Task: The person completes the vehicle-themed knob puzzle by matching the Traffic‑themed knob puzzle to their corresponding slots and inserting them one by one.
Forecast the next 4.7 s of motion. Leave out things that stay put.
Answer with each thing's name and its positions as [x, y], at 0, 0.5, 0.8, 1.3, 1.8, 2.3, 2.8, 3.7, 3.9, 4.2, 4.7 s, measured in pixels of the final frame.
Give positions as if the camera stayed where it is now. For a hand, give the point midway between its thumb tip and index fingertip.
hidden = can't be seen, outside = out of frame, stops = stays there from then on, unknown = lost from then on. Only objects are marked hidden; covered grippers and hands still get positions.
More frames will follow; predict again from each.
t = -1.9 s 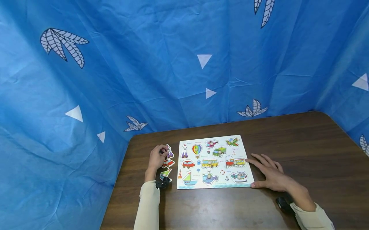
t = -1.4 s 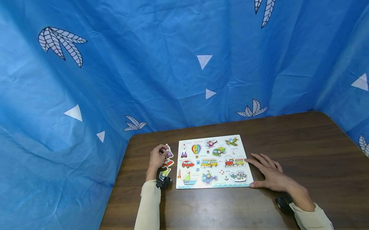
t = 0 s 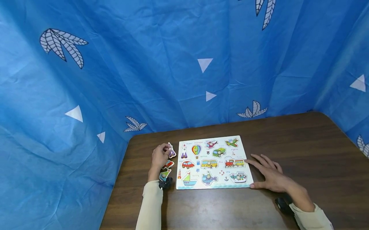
rocket puzzle piece: [171, 151] [176, 150] [180, 151] [183, 151] stops
red car puzzle piece: [169, 164] [169, 164] [169, 164] [169, 164] [169, 164] [169, 164] [169, 164] [168, 164] [168, 163] [169, 161] [177, 163]
left hand: [169, 150] [176, 149] [180, 149] [182, 151] [184, 151] [180, 151] [167, 159] [166, 165] [166, 165] [167, 163] [176, 163]

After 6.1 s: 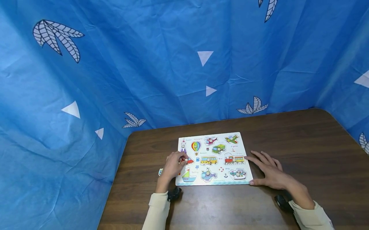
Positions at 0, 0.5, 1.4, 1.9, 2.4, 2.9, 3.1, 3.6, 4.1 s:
sailboat puzzle piece: [161, 172] [161, 172] [161, 172] [165, 173] [169, 172] [180, 172] [184, 174] [189, 177] hidden
left hand: [187, 162] [184, 162] [164, 172] [164, 174] [167, 173] [178, 174] [182, 175] [187, 178] unknown

